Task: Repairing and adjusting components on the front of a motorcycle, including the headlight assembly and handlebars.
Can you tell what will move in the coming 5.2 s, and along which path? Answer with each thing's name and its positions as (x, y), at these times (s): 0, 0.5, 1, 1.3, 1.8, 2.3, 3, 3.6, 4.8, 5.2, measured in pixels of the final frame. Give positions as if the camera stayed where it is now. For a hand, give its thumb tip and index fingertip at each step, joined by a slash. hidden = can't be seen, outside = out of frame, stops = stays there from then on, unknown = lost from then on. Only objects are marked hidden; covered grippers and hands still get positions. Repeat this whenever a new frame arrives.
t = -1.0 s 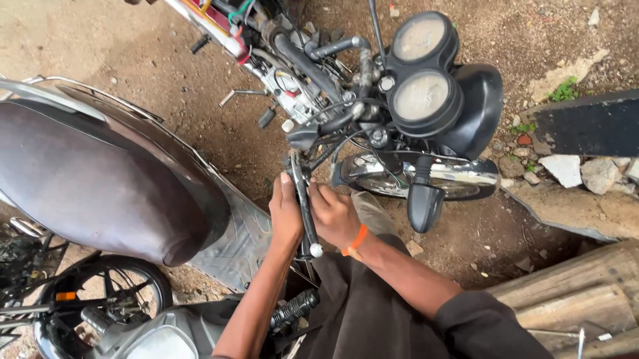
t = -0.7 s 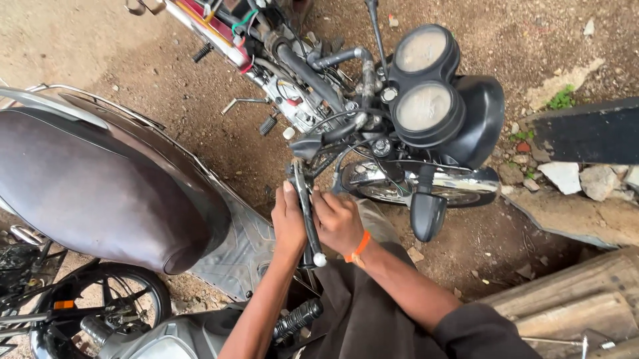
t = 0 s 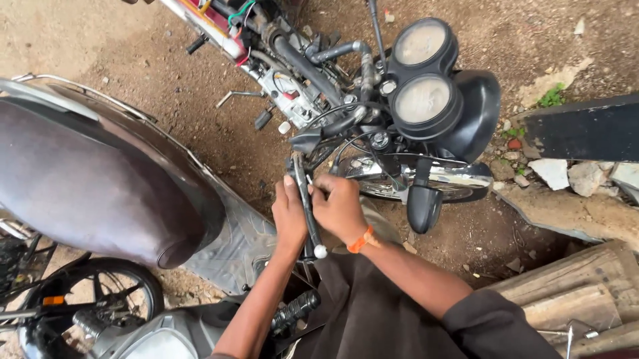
small metal wrench: (310, 187) (312, 172) (316, 199) (317, 201) (320, 188) hidden hidden hidden hidden hidden
left hand: (288, 181)/(297, 191) (286, 186)/(290, 192) (287, 185)/(293, 194) (288, 185)/(296, 192) (291, 182)/(299, 191) (299, 180)/(303, 192) (296, 187)/(302, 199) (295, 187)/(303, 198) (303, 200)/(311, 207) (305, 203)/(313, 211)
right hand: (312, 187)/(313, 190) (315, 179)/(317, 182) (317, 204)/(314, 194) (316, 204)/(316, 195) (318, 204)/(316, 193) (316, 212)/(319, 190) (320, 193)/(320, 181) (328, 198)/(316, 173) (328, 228)/(323, 191) (329, 233)/(319, 213)

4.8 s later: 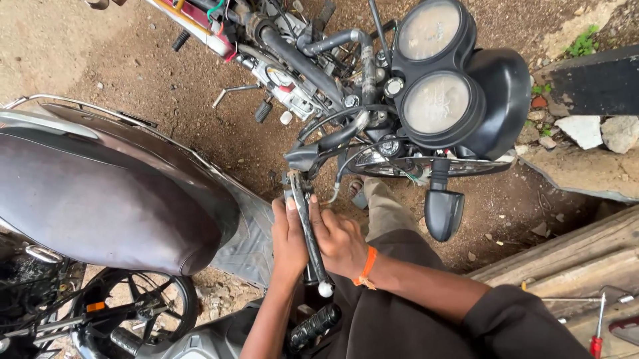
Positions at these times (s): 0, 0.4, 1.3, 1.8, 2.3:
small metal wrench: hidden hidden (325, 210) (333, 220) (316, 204)
left hand: (289, 203)/(295, 207) (290, 205)/(297, 210) (307, 212)/(313, 208) (308, 215)/(314, 208) (302, 212)/(305, 204)
right hand: (312, 235)/(312, 198) (313, 244)/(305, 224) (332, 225)/(324, 205) (332, 228)/(326, 211) (320, 213)/(317, 199)

